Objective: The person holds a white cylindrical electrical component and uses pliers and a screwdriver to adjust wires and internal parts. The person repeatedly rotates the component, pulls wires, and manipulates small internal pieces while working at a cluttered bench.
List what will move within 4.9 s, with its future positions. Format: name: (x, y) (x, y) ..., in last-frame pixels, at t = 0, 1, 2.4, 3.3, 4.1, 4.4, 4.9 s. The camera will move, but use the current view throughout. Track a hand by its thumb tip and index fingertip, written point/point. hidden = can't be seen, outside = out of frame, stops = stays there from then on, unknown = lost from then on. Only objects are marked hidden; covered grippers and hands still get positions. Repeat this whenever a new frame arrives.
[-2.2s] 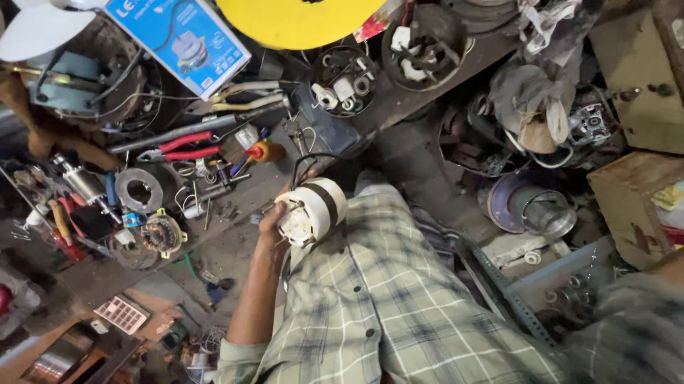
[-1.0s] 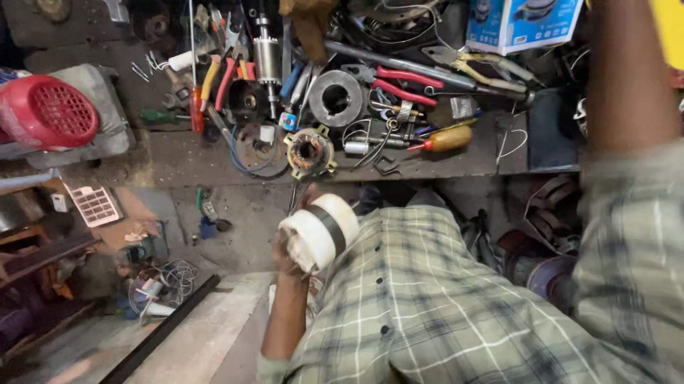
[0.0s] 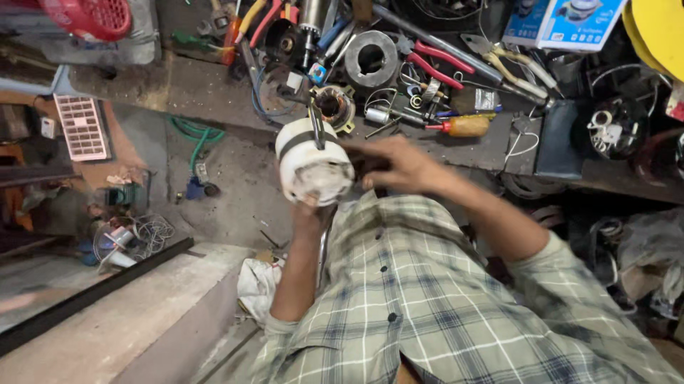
white cylindrical motor with black band: (313, 161) (310, 151) (329, 146) (326, 150) (349, 147) (360, 164) (329, 152)
red-handled pliers: (433, 61) (441, 44) (435, 166) (428, 52) (443, 33) stops
left hand: (318, 192)/(297, 161) (296, 168)/(288, 129) (308, 144)/(325, 109) (292, 145)/(322, 114) (301, 130)/(350, 106) (316, 147)/(365, 119) (330, 188)/(306, 108)
right hand: (372, 176)/(363, 138) (439, 51)/(456, 50) (409, 163)/(414, 146) (431, 74)/(445, 56) (390, 155)/(380, 142) (406, 159)/(394, 150) (377, 139)/(350, 105)

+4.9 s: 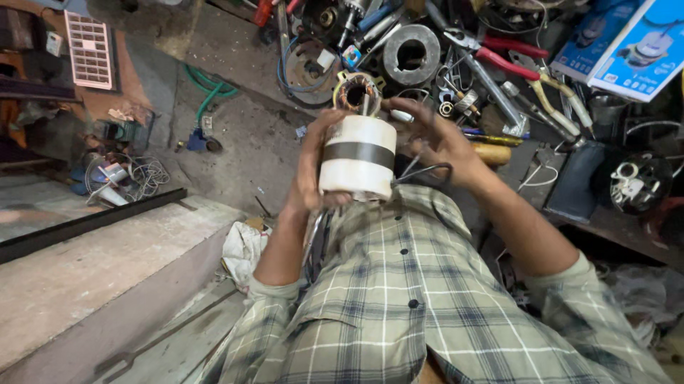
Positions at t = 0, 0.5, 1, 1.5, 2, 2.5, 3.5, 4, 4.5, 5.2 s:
white cylindrical motor with black band: (358, 158) (359, 154) (336, 160) (343, 144) (328, 138) (349, 130) (358, 152) (369, 156) (371, 161) (383, 163)
red-handled pliers: (497, 52) (497, 52) (494, 47) (486, 51) (539, 39) (543, 167) (427, 176) (466, 65) (498, 62) (498, 62)
left hand: (352, 196)/(344, 106) (323, 194)/(342, 143) (310, 152)/(332, 129) (322, 137)/(337, 111) (305, 130)/(322, 106) (324, 119)/(338, 106) (342, 135)/(360, 122) (357, 142)/(365, 126) (351, 138)/(368, 131) (374, 142)/(378, 125)
right hand: (408, 154)/(387, 110) (388, 179)/(377, 123) (469, 73)/(501, 44) (480, 63)/(502, 49) (543, 49)/(539, 56) (490, 173)/(543, 159) (416, 180)/(439, 173) (470, 95)/(487, 67) (372, 171)/(364, 158) (381, 137)/(378, 157)

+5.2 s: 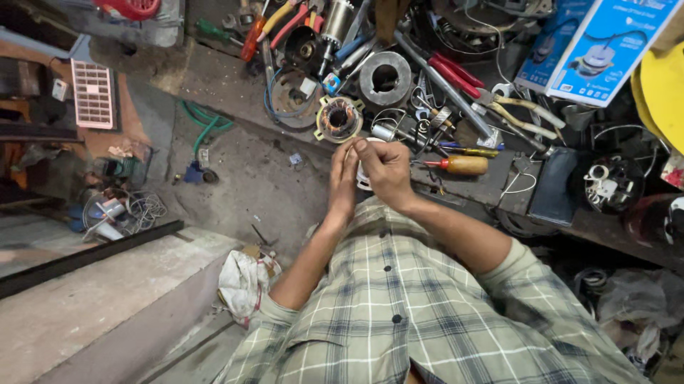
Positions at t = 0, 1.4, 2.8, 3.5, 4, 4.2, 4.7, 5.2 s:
white cylindrical motor with black band: (361, 171) (268, 142) (297, 86) (305, 102) (305, 100) (308, 98) (308, 103) (298, 111)
red-handled pliers: (462, 82) (462, 82) (327, 62) (355, 55) (350, 48) stops
left hand: (353, 153)/(356, 139) (244, 132)/(265, 124) (275, 71)/(298, 64) (283, 92)/(299, 80) (296, 96)/(306, 82) (297, 96)/(302, 80) (294, 97)/(307, 84) (277, 97)/(295, 89)
right hand: (356, 146)/(355, 164) (301, 146)/(294, 101) (339, 86)/(345, 57) (342, 84)/(341, 52) (303, 90)/(299, 78) (306, 88)/(312, 80) (306, 93)/(295, 80) (346, 88)/(347, 53)

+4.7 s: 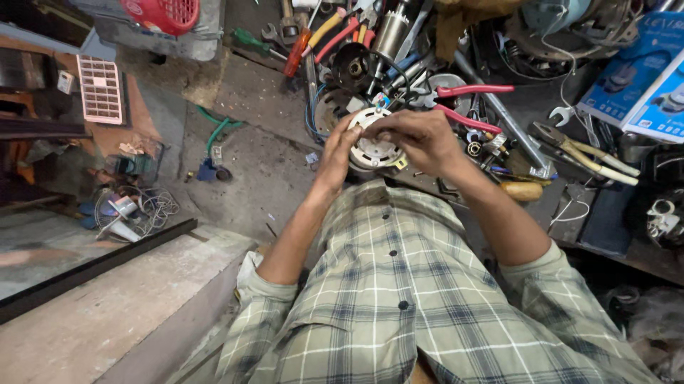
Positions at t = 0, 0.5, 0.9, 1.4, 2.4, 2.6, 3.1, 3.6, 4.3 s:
white cylindrical motor with black band: (374, 140) (356, 142) (351, 128) (356, 124) (379, 147) (380, 139) (383, 127) (378, 154) (354, 150)
red-handled pliers: (460, 103) (460, 103) (460, 86) (433, 135) (467, 99) (467, 99) (467, 99) (467, 99) (448, 94)
left hand: (355, 129)/(364, 112) (337, 130)/(351, 116) (331, 130)/(338, 103) (346, 112)/(349, 92) (363, 123)/(379, 117) (361, 122)/(374, 113) (375, 126)/(361, 107) (369, 138)/(384, 131) (332, 144)/(349, 133)
right hand: (381, 135)/(371, 122) (416, 124)/(422, 89) (463, 109)/(475, 79) (418, 163)/(417, 143) (385, 156)/(372, 137) (382, 140)/(375, 129) (404, 103)/(395, 130) (374, 171)/(409, 167) (448, 122)/(463, 76)

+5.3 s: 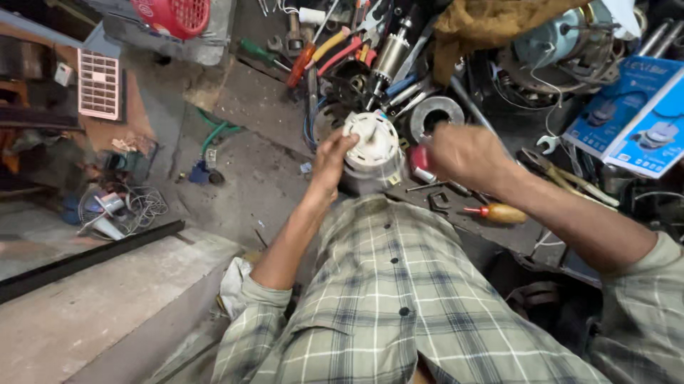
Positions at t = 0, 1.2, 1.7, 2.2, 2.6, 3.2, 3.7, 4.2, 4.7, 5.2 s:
white cylindrical motor with black band: (372, 147) (385, 149) (387, 150) (385, 153) (381, 154) (360, 139) (344, 117) (326, 128) (316, 117) (321, 115)
red-handled pliers: (423, 157) (464, 129) (464, 129) (464, 129) (464, 129) (464, 129) (464, 129) (464, 129) (468, 121) (383, 161)
left hand: (350, 137)/(356, 131) (376, 151)/(372, 126) (383, 152)/(376, 127) (374, 150)/(375, 128) (375, 155)/(372, 125) (367, 146)/(338, 115) (367, 137)/(323, 89) (339, 147)/(307, 95) (319, 139)/(290, 82) (318, 134)/(305, 77)
right hand: (422, 161)/(433, 146) (393, 140)/(395, 134) (399, 131)/(394, 149) (383, 140)/(387, 167) (379, 180)/(408, 186) (376, 142)/(381, 137) (375, 141)/(379, 152) (350, 158)/(359, 155) (489, 144)/(495, 105) (400, 170)/(403, 155)

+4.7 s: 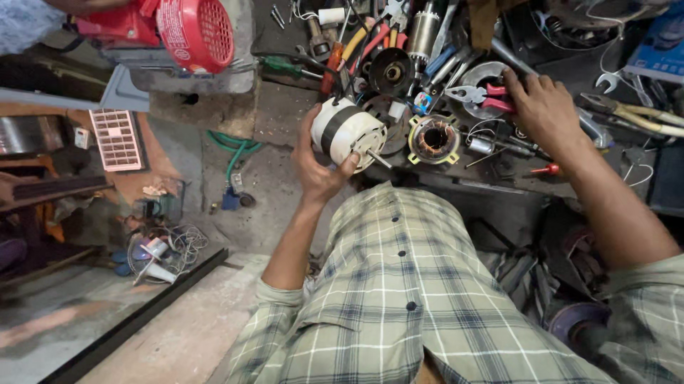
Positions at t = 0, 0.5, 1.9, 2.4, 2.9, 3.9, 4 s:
white cylindrical motor with black band: (348, 133) (356, 132) (355, 127) (341, 135) (375, 146) (384, 145) (387, 145)
red-handled pliers: (489, 97) (421, 158) (493, 92) (488, 84) (438, 180) (504, 110) (504, 110)
left hand: (356, 153)/(318, 108) (357, 149)/(332, 100) (371, 136)/(331, 108) (316, 133)/(336, 124) (350, 122)/(384, 130) (364, 132)/(380, 126) (370, 132)/(386, 125)
right hand: (512, 112)/(510, 73) (434, 161)/(434, 145) (390, 144)/(394, 155) (487, 118)/(504, 69) (432, 136)/(446, 119) (440, 126)/(438, 100) (412, 136)/(401, 115)

